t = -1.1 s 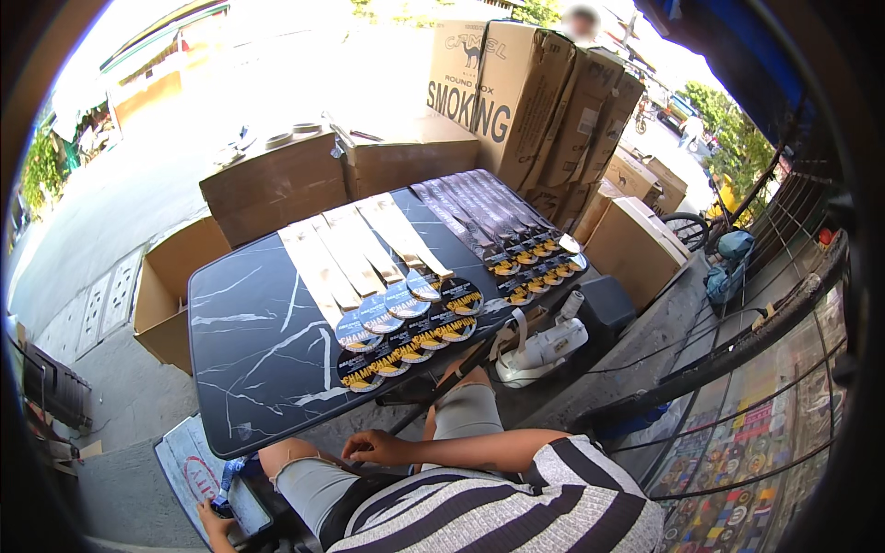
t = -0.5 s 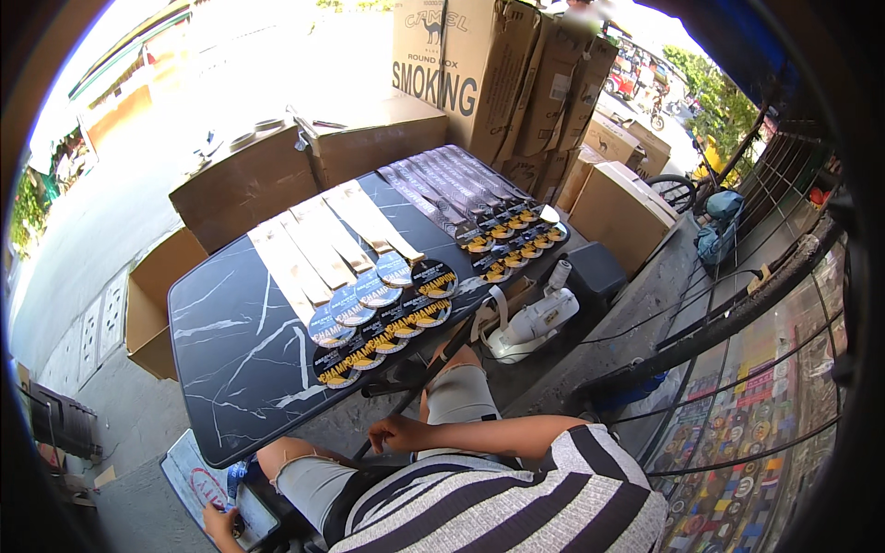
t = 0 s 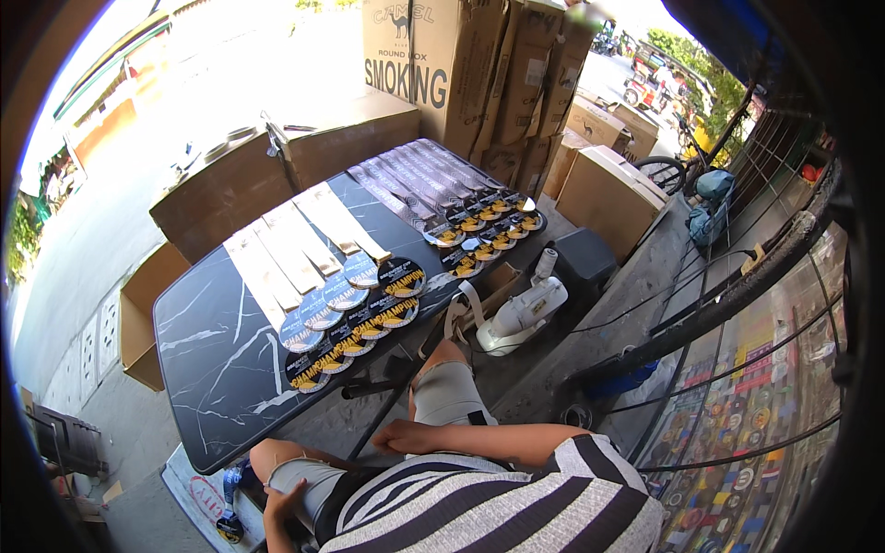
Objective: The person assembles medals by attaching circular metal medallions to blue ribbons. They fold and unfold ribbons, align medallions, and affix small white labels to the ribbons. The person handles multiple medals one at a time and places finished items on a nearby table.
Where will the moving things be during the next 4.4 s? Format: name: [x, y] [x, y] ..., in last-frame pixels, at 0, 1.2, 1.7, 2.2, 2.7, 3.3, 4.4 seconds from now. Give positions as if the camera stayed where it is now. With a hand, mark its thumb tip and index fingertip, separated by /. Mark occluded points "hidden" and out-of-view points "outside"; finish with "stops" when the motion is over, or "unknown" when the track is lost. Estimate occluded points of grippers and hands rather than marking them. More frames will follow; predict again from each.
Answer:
champion medal with gold ribbon: [401, 276] [401, 276] [389, 269] [387, 428] [344, 452] [306, 461] [310, 465]
left hand: [304, 483]/[266, 481] [332, 493]/[334, 465] [357, 417]/[365, 403] [282, 329]/[302, 313] [193, 357]/[256, 316] [302, 441]/[291, 399] [297, 477]/[330, 484]
right hand: [392, 448]/[395, 449] [348, 286]/[380, 233] [378, 298]/[393, 237] [385, 453]/[367, 425] [374, 447]/[362, 437] [348, 442]/[336, 443] [358, 424]/[344, 424]

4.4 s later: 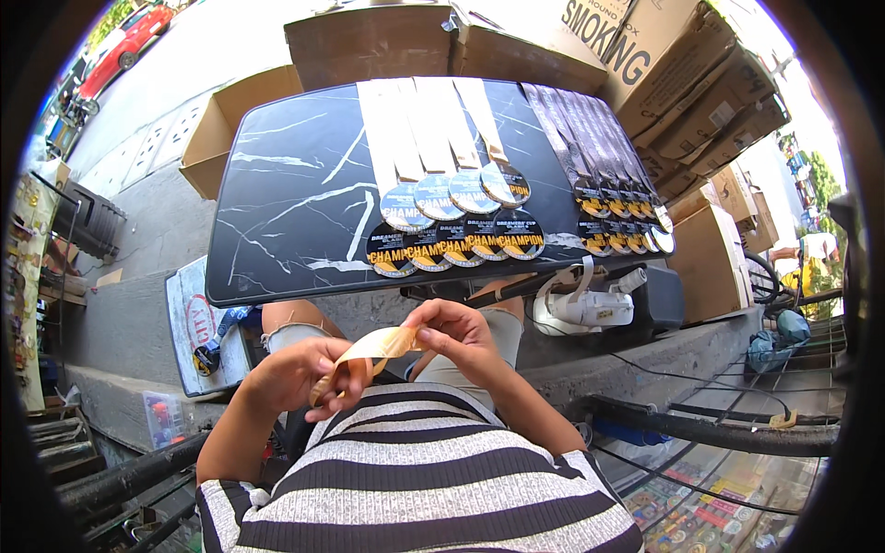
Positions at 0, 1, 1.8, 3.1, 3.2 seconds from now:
champion medal with gold ribbon: [357, 362] [385, 343] hidden [330, 335] [331, 339]
champion medal with gold ribbon: [505, 184] [441, 292] [409, 314] [340, 374] [341, 378]
left hand: [325, 363]/[356, 385] [389, 329]/[421, 313] [296, 318]/[327, 296] [370, 375]/[374, 317] [377, 381]/[372, 324]
right hand: [420, 336]/[404, 328] [426, 341]/[451, 237] [425, 317]/[416, 306] [369, 373]/[374, 357] [370, 378]/[375, 361]

